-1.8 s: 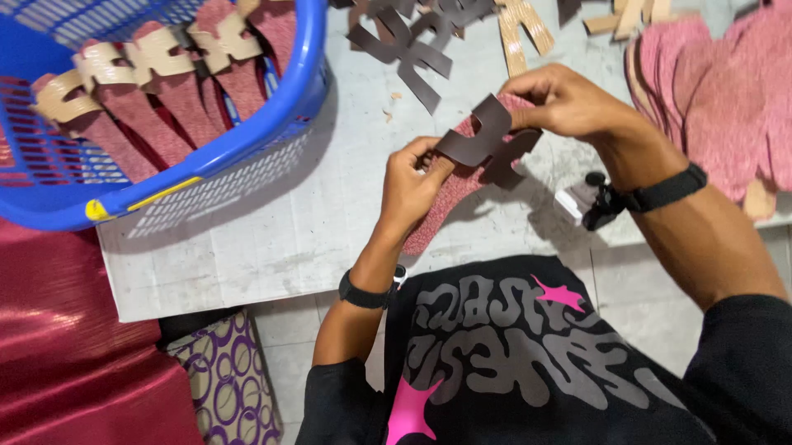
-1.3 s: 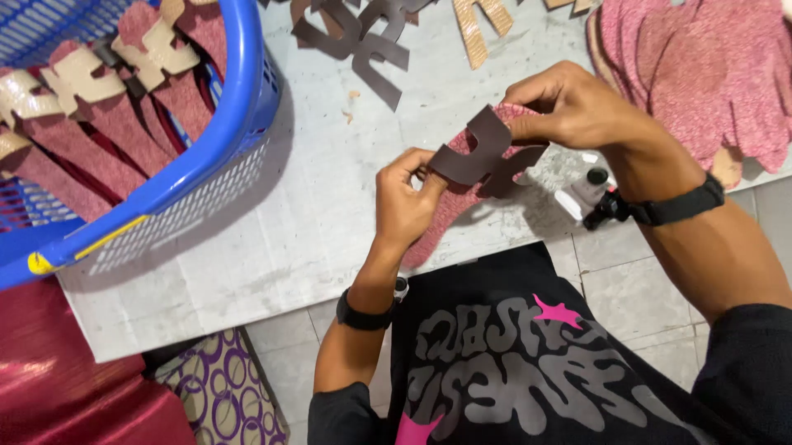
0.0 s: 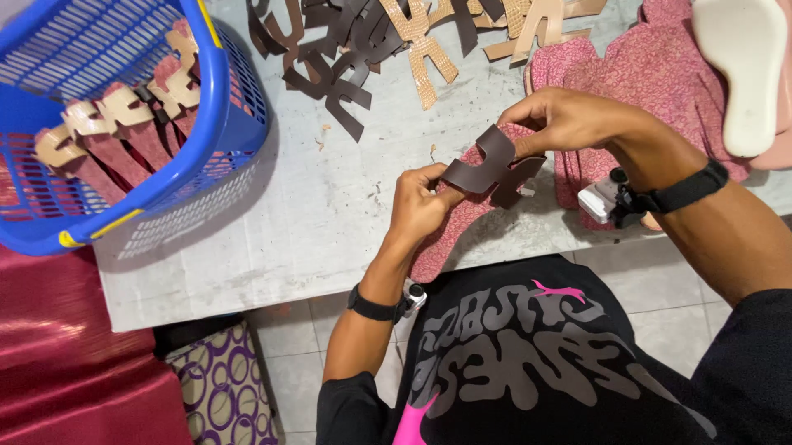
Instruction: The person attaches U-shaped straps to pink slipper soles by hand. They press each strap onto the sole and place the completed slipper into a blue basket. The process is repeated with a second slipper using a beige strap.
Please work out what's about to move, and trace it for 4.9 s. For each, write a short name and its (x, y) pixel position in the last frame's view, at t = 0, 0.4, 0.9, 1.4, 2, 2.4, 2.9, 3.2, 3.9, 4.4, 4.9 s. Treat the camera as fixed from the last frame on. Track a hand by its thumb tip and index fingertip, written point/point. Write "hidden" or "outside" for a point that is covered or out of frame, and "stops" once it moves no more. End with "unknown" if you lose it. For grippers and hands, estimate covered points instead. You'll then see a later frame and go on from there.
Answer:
pink slipper sole with dark brown strap: (473, 195) (481, 198) (470, 194) (516, 238) (511, 254) (506, 254) (464, 239) (459, 241) (469, 242) (473, 247) (478, 250)
left hand: (468, 190)/(469, 179) (475, 192)/(476, 180) (459, 193)/(459, 177) (453, 194)/(483, 196) (474, 212)/(484, 216) (469, 212)/(484, 209) (411, 215)/(419, 216) (410, 221)/(418, 226) (416, 234)/(426, 231) (422, 234)/(436, 229) (428, 233)/(439, 233)
right hand: (507, 159)/(496, 147) (505, 155)/(495, 152) (501, 141)/(485, 137) (509, 192)/(493, 194) (483, 218)/(484, 171) (455, 152)/(469, 158) (468, 221)/(446, 184) (455, 211)/(437, 197) (465, 222)/(453, 212) (467, 236)/(456, 227) (470, 236)/(466, 234)

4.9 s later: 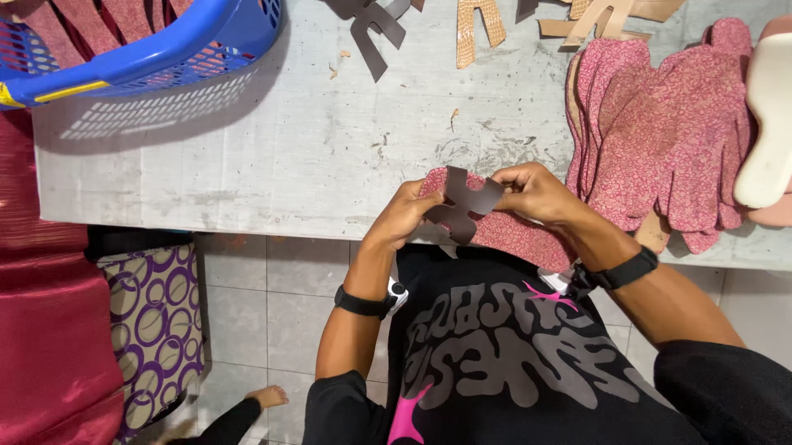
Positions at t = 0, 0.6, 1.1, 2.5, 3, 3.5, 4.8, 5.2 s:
pink slipper sole with dark brown strap: (491, 220) (496, 211) (498, 210) (506, 206) (503, 204) (500, 205) (504, 220) (508, 217)
left hand: (444, 190)/(455, 193) (446, 183)/(458, 184) (452, 191)/(461, 189) (470, 204)/(477, 194) (468, 199)/(475, 192) (461, 202)/(473, 189) (465, 210)/(473, 201) (466, 202)/(475, 197)
right hand: (487, 204)/(483, 201) (490, 196)/(478, 194) (493, 203)/(478, 194) (499, 220)/(490, 203) (495, 216)/(487, 199) (493, 219)/(489, 204) (492, 199)/(492, 197) (497, 196)/(496, 196)

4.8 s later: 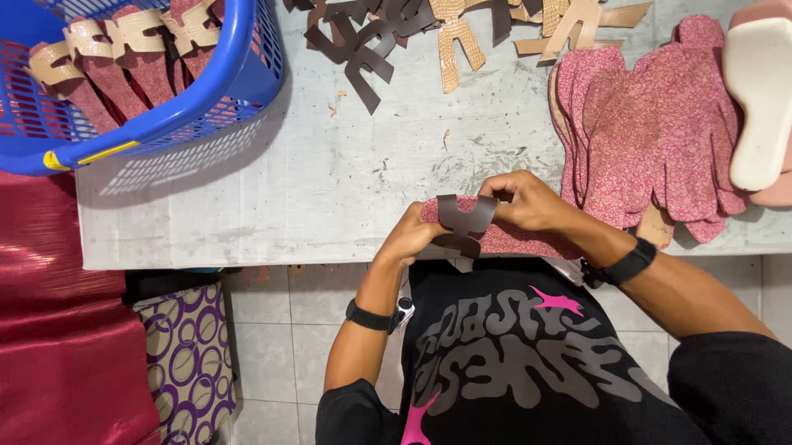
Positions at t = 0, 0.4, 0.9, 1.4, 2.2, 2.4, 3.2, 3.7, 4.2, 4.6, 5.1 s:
pink slipper sole with dark brown strap: (494, 231) (497, 228) (500, 233) (504, 235) (495, 230) (493, 230) (503, 232) (503, 232) (504, 230) (510, 233) (519, 234)
left hand: (457, 225)/(464, 215) (456, 217)/(465, 212) (463, 224)/(472, 218) (462, 215)/(454, 218) (457, 213)/(467, 212) (450, 220)/(460, 215) (457, 219)/(468, 213) (458, 220)/(469, 214) (458, 218)/(469, 210) (463, 218)/(475, 213) (479, 217)/(486, 216)
right hand: (480, 212)/(480, 210) (484, 209)/(483, 209) (491, 251)/(499, 236) (497, 255)/(495, 241) (486, 246)/(487, 239) (482, 244)/(482, 235) (493, 222)/(484, 218) (496, 213)/(496, 213) (493, 220)/(485, 215) (495, 236)/(502, 225) (505, 244)/(509, 229)

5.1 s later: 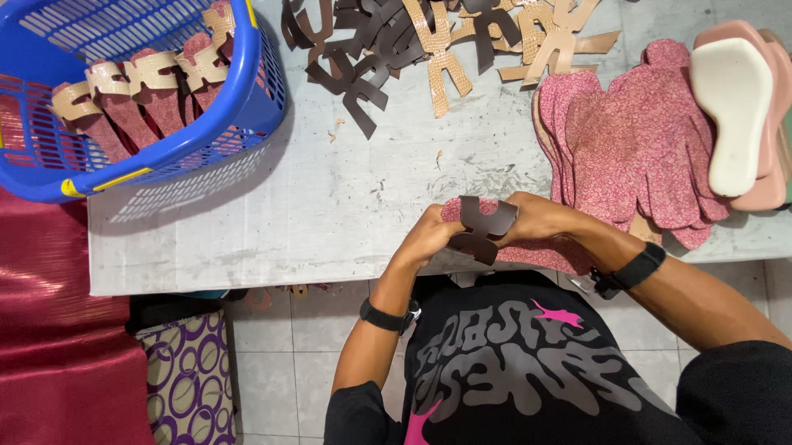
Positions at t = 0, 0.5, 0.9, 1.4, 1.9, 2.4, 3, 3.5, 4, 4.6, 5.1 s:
pink slipper sole with dark brown strap: (509, 239) (506, 238) (509, 232) (508, 230) (507, 230) (506, 230) (509, 224) (506, 225) (505, 229) (501, 227) (491, 226)
left hand: (470, 224)/(476, 223) (464, 222)/(474, 216) (461, 210)/(471, 213) (467, 215)/(473, 216) (464, 216)/(472, 213) (463, 212)/(470, 210) (461, 206)/(469, 204) (459, 213)/(464, 215) (457, 216)/(466, 212) (453, 215)/(462, 209) (447, 215)/(456, 209)
right hand: (496, 249)/(499, 235) (492, 248)/(492, 234) (496, 240)/(499, 229) (495, 242)/(499, 232) (493, 241)/(501, 230) (490, 241)/(496, 231) (499, 216)/(496, 221) (494, 218)/(490, 223) (495, 236)/(512, 236) (488, 233)/(493, 231) (483, 226)/(478, 227)

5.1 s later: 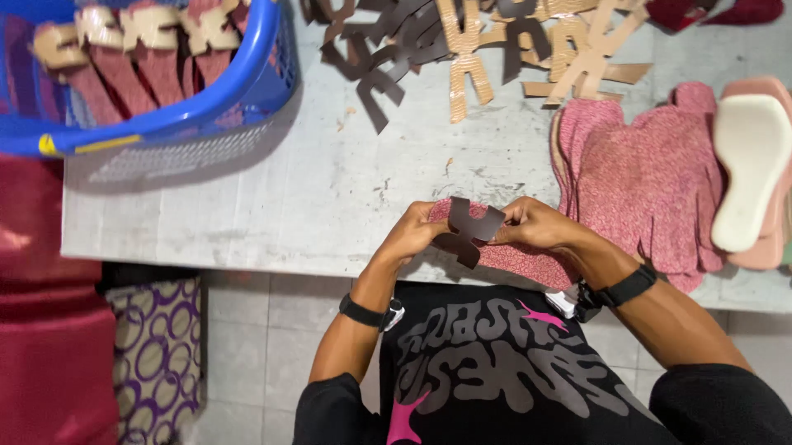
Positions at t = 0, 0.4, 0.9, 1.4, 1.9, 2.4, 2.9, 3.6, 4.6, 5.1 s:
pink slipper sole with dark brown strap: (497, 242) (468, 235) (399, 233) (367, 238) (368, 230) (360, 212) (359, 203) (325, 161) (176, 76) outside
left hand: (455, 224)/(464, 219) (425, 218)/(433, 216) (360, 215)/(369, 218) (334, 208)/(346, 214) (332, 197)/(346, 202) (315, 171)/(337, 177) (312, 160)/(321, 177) (275, 161)/(281, 131) (141, 67)/(138, 39) outside
right hand: (489, 241)/(483, 240) (464, 231)/(464, 233) (391, 234)/(398, 240) (357, 237)/(369, 246) (355, 227)/(366, 236) (353, 211)/(358, 218) (359, 199)/(366, 209) (340, 154)/(335, 155) (188, 63)/(199, 80) outside

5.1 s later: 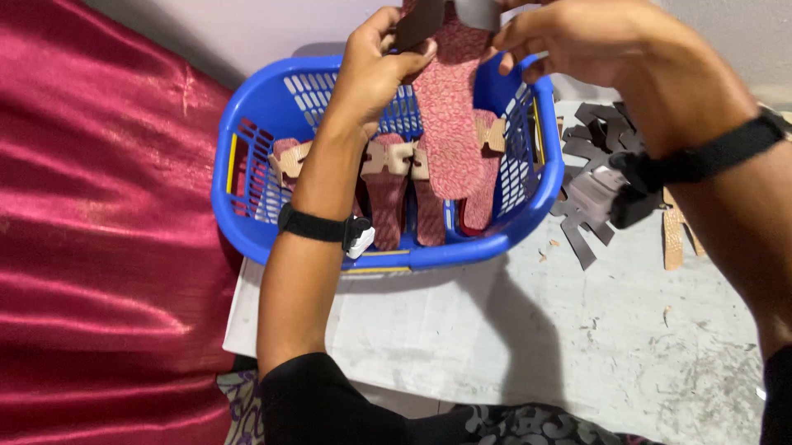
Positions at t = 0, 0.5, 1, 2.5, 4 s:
pink slipper sole with dark brown strap: (452, 87) (421, 111) (428, 151) (436, 172) (433, 191)
left hand: (433, 51)/(425, 26) (412, 101)/(403, 81) (425, 140)/(415, 109) (432, 163)/(418, 126) (422, 139)/(418, 152)
right hand: (503, 41)/(488, 34) (423, 36)/(424, 39) (435, 89)/(439, 101) (440, 111)/(444, 128) (440, 146)/(445, 159)

